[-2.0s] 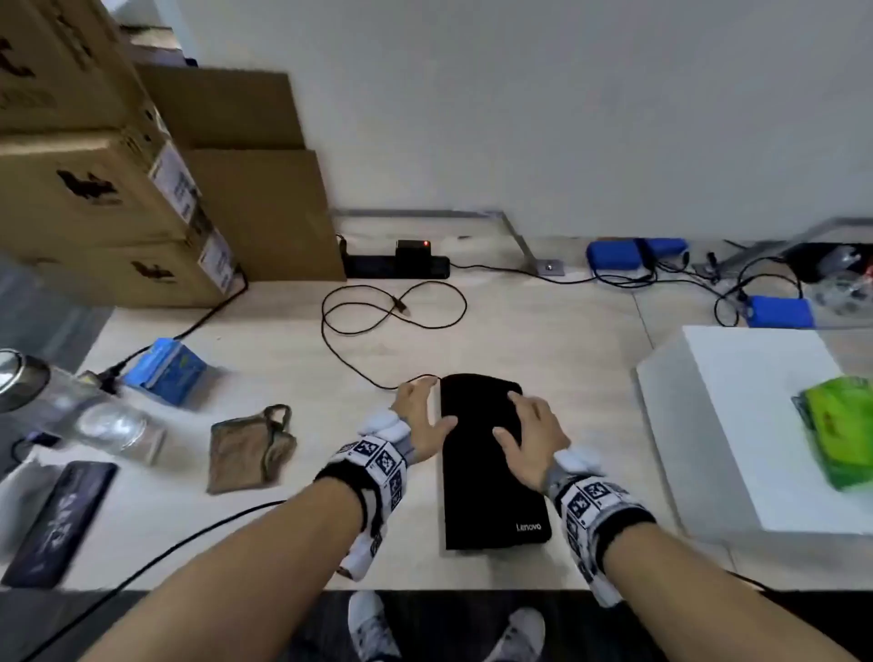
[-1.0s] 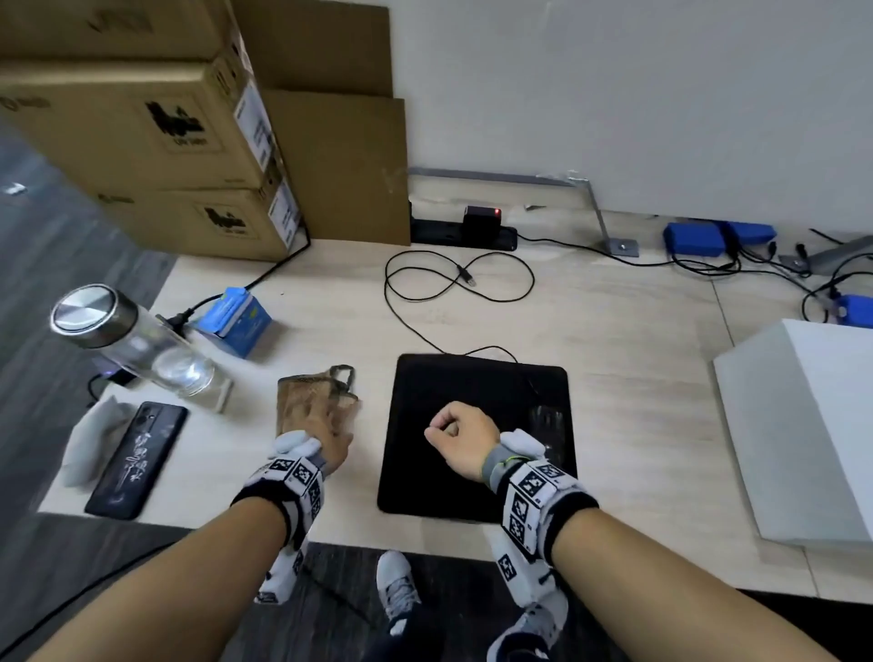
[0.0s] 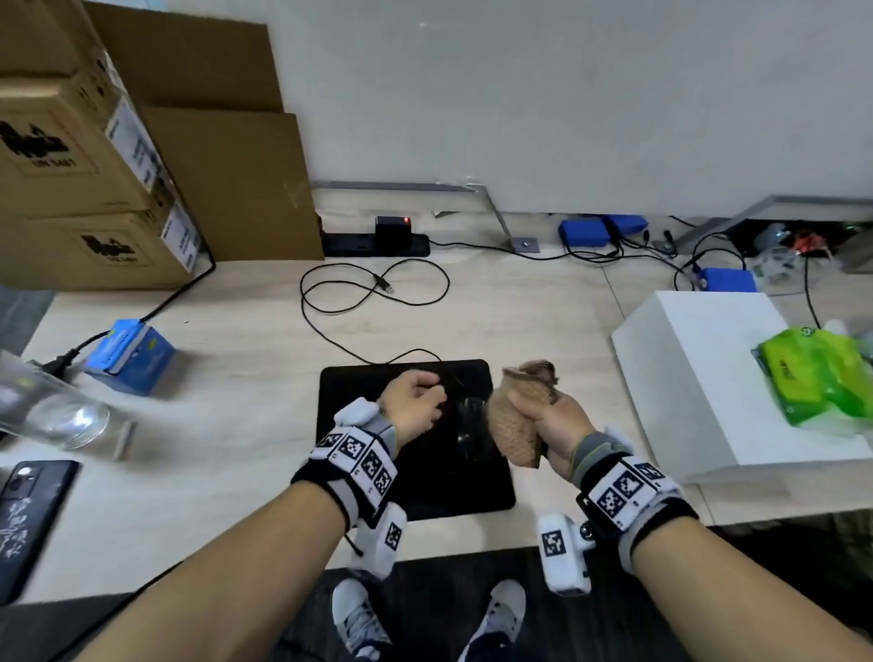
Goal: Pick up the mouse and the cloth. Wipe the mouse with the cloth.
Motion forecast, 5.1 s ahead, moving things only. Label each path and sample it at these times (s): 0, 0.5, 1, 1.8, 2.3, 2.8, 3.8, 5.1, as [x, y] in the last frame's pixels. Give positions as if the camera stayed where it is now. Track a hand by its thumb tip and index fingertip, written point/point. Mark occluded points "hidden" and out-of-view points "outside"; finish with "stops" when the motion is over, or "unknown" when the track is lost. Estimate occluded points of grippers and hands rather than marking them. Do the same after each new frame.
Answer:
black wired mouse: [473, 427] [482, 423] [504, 356] [483, 331] [467, 311] [504, 295] [494, 282] [490, 276]
brown cloth: [520, 414] [581, 447] [550, 318] [482, 283] [509, 284] [559, 295] [554, 257] [541, 252]
left hand: [444, 390]/[438, 381] [506, 453]/[457, 426] [516, 391]/[491, 345] [496, 318]/[493, 301] [504, 333]/[482, 292] [509, 337]/[493, 279] [496, 283]/[493, 257] [493, 299]/[492, 261]
right hand: [507, 397]/[509, 390] [565, 431]/[563, 428] [532, 330]/[528, 325] [474, 318]/[461, 299] [500, 303]/[496, 286] [540, 274]/[541, 279] [549, 286]/[540, 265] [529, 265]/[524, 266]

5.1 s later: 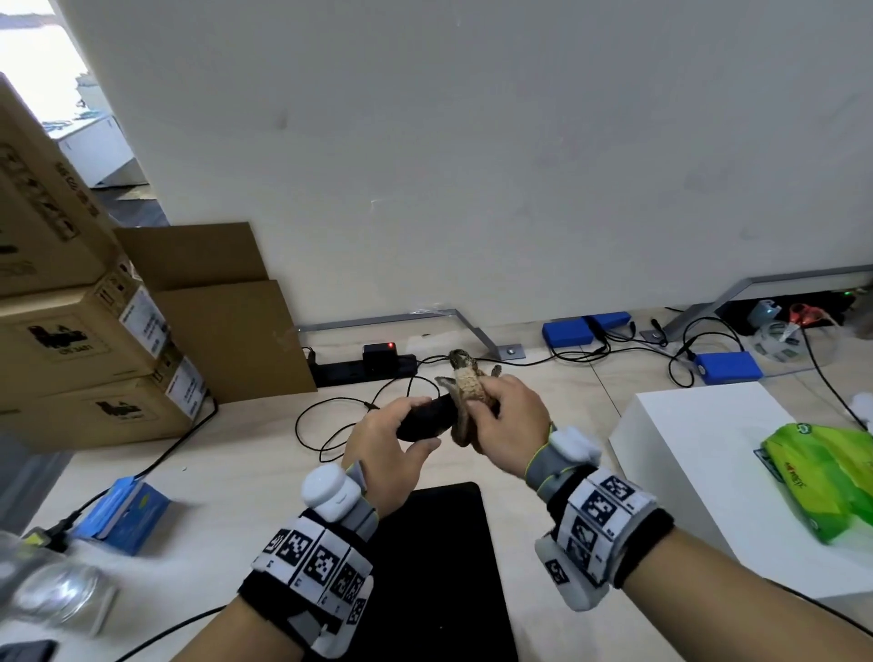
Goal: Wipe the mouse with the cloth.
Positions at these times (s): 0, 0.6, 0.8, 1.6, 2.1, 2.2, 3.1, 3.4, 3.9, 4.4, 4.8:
black wired mouse: [427, 419] [407, 428] [424, 408] [409, 440] [420, 422] [427, 421] [431, 425] [415, 413] [409, 431] [399, 397] [402, 410]
brown cloth: [468, 394] [421, 396] [491, 379] [425, 398] [456, 377] [463, 378] [462, 376] [447, 384] [422, 402] [460, 360] [442, 364]
left hand: [437, 440]/[432, 402] [429, 431]/[419, 423] [433, 429]/[418, 407] [366, 388]/[428, 391] [373, 378]/[430, 381] [379, 376]/[434, 381] [394, 369]/[449, 380] [439, 416]/[434, 378] [426, 436]/[436, 423] [393, 399]/[401, 392] [389, 383]/[411, 400]
right hand: [470, 400]/[468, 400] [423, 430]/[417, 412] [495, 383]/[486, 382] [431, 421]/[424, 396] [453, 383]/[448, 379] [458, 380]/[454, 377] [445, 374]/[454, 390] [439, 394]/[436, 377] [413, 425]/[412, 406] [456, 360]/[450, 355] [431, 378]/[434, 359]

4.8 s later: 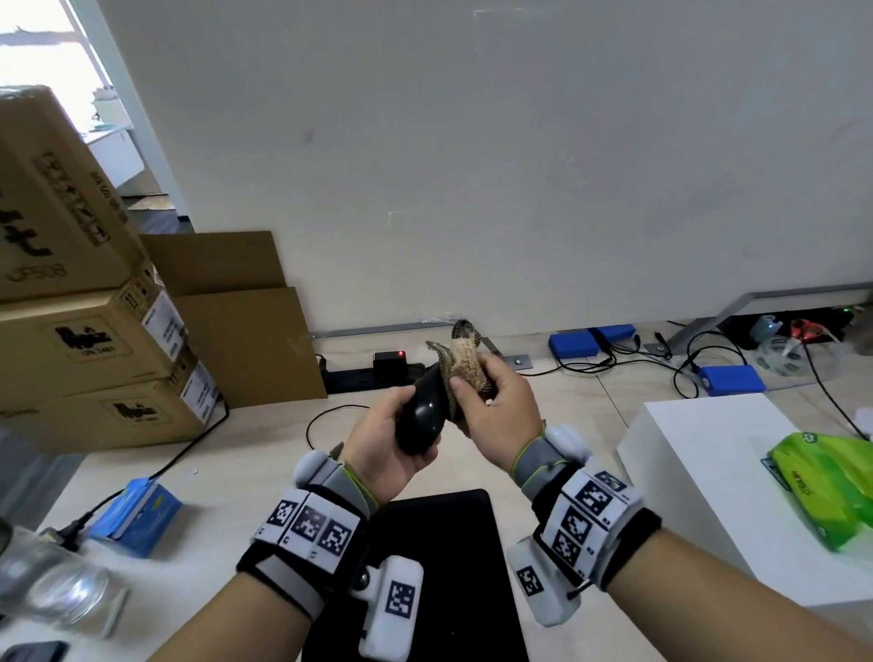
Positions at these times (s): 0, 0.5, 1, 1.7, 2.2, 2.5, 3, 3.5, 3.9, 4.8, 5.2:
black wired mouse: [423, 411] [420, 423] [419, 415] [426, 423] [431, 422] [430, 401] [421, 408] [402, 430] [403, 425] [399, 436] [399, 442]
brown cloth: [462, 367] [448, 378] [493, 352] [443, 366] [460, 366] [466, 349] [466, 374] [413, 383] [423, 377] [404, 394] [407, 399]
left hand: [410, 385]/[431, 402] [411, 379]/[428, 411] [427, 396]/[425, 396] [378, 367]/[450, 388] [391, 367]/[459, 400] [445, 427]/[441, 394] [434, 430]/[425, 407] [399, 376]/[422, 375] [399, 371]/[428, 396] [382, 372]/[425, 387] [383, 373]/[419, 390]
right hand: [452, 380]/[455, 362] [438, 398]/[439, 384] [485, 350]/[484, 341] [444, 380]/[443, 365] [461, 370]/[454, 367] [471, 351]/[470, 339] [466, 369]/[465, 369] [409, 413]/[409, 394] [421, 400]/[423, 381] [398, 425]/[401, 408] [398, 427]/[410, 424]

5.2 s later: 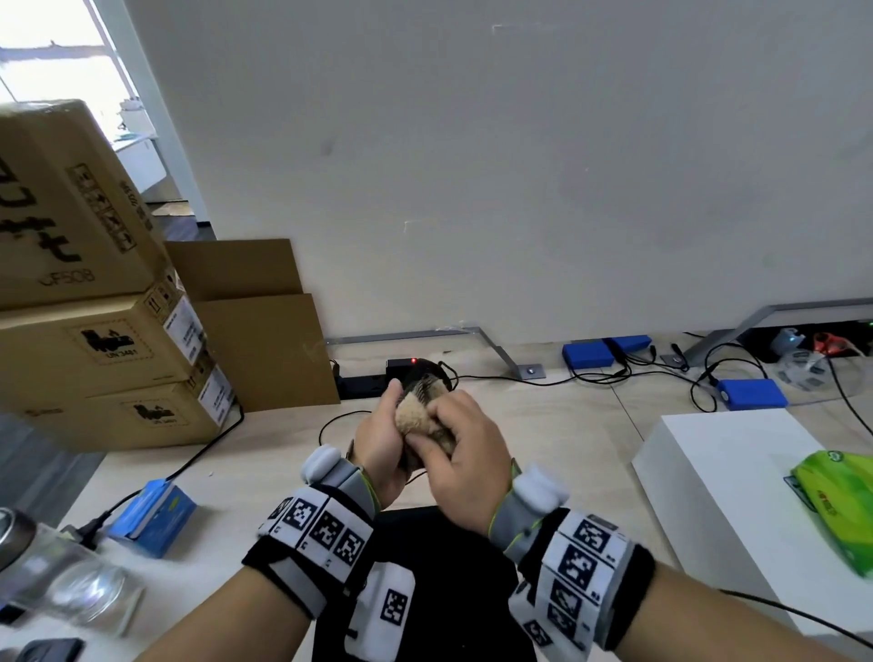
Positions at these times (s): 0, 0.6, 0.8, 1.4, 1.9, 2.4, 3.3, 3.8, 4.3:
black wired mouse: [413, 450] [436, 426] [413, 442] [427, 411] [434, 422] [431, 430] [431, 414] [422, 408] [447, 410]
brown cloth: [423, 408] [458, 372] [419, 398] [466, 354] [468, 369] [452, 380] [466, 367] [449, 386] [499, 340]
left hand: [398, 382]/[434, 399] [414, 391]/[445, 421] [400, 380]/[431, 402] [400, 379]/[448, 409] [412, 385]/[457, 419] [410, 383]/[450, 412] [411, 375]/[456, 405] [409, 375]/[451, 390] [429, 377]/[455, 377]
right hand: [413, 436]/[426, 434] [445, 386]/[452, 388] [413, 424]/[420, 421] [463, 375]/[458, 348] [460, 381]/[463, 364] [431, 388]/[450, 387] [455, 383]/[463, 371] [439, 409]/[452, 397] [482, 342]/[487, 341]

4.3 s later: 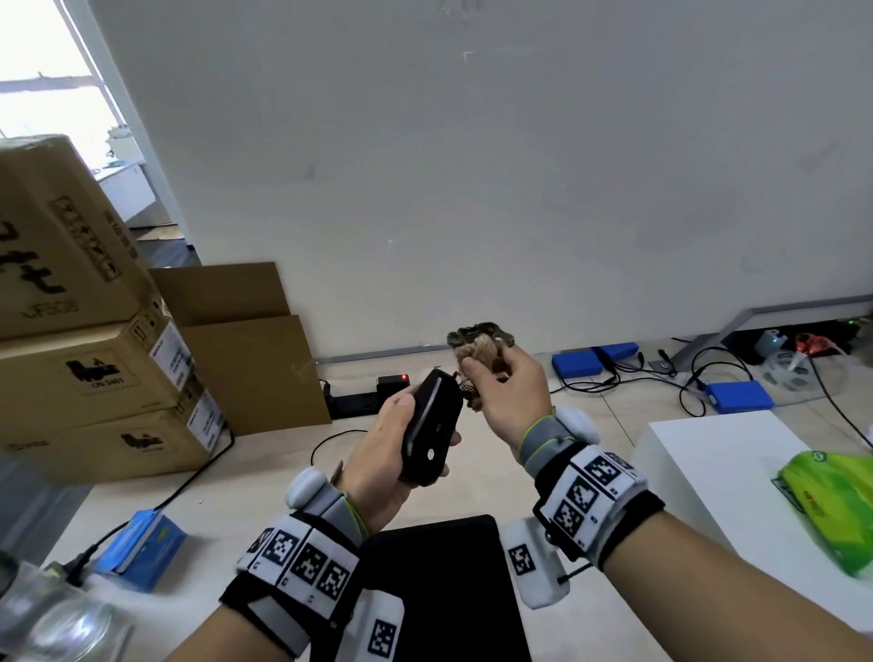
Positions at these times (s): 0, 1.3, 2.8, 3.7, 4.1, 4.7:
black wired mouse: [431, 427] [424, 435] [402, 423] [396, 438] [405, 424] [404, 452]
brown cloth: [480, 355] [465, 380] [476, 376] [415, 392] [457, 375] [424, 390]
left hand: [412, 395]/[439, 394] [452, 437]/[441, 404] [368, 395]/[405, 396] [410, 407]/[410, 390] [395, 399]/[415, 403] [394, 405]/[431, 434]
right hand: [463, 358]/[469, 356] [455, 391]/[464, 400] [465, 381]/[468, 380] [425, 413]/[430, 410] [438, 381]/[448, 383] [417, 410]/[426, 389]

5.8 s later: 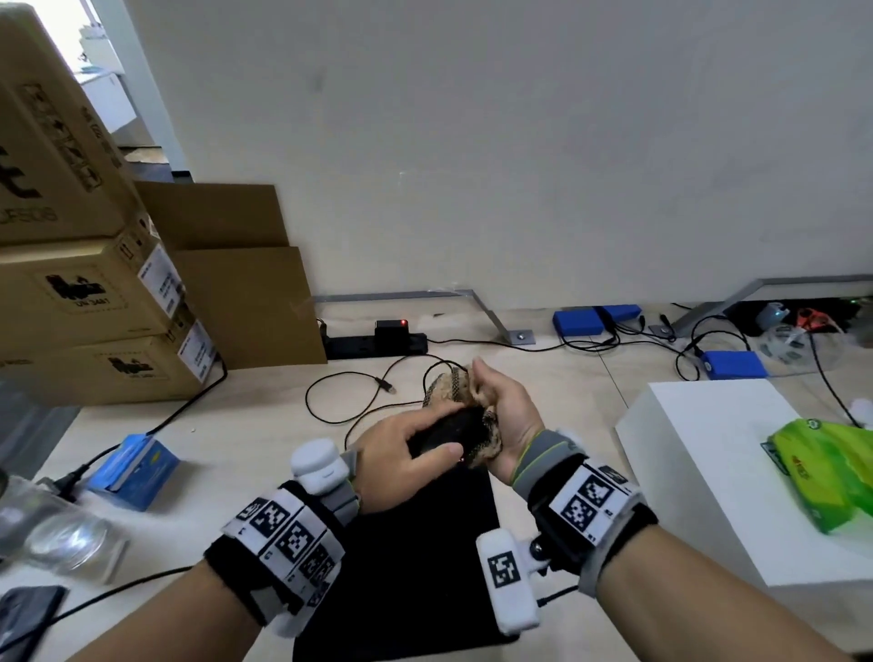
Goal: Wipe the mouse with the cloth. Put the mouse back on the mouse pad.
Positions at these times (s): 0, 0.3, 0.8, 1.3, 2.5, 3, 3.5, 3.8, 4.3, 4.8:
black wired mouse: [449, 433] [418, 500] [368, 583] [358, 581] [358, 581] [358, 581] [358, 581] [358, 581] [358, 581] hidden
brown cloth: [464, 400] [474, 450] [460, 433] [479, 428] [500, 379] [462, 398] [463, 386] [447, 418] [461, 412] [462, 432]
left hand: [459, 447]/[467, 404] [425, 521]/[443, 466] [377, 602]/[393, 544] [404, 478]/[417, 491] unknown
right hand: [466, 356]/[442, 387] [458, 392]/[472, 405] [436, 374]/[451, 388] [470, 364]/[476, 375] [499, 309]/[509, 324] [453, 333]/[464, 350] [463, 317]/[470, 332] [443, 351]/[455, 367] [462, 352]/[469, 369] [458, 369]/[460, 395]

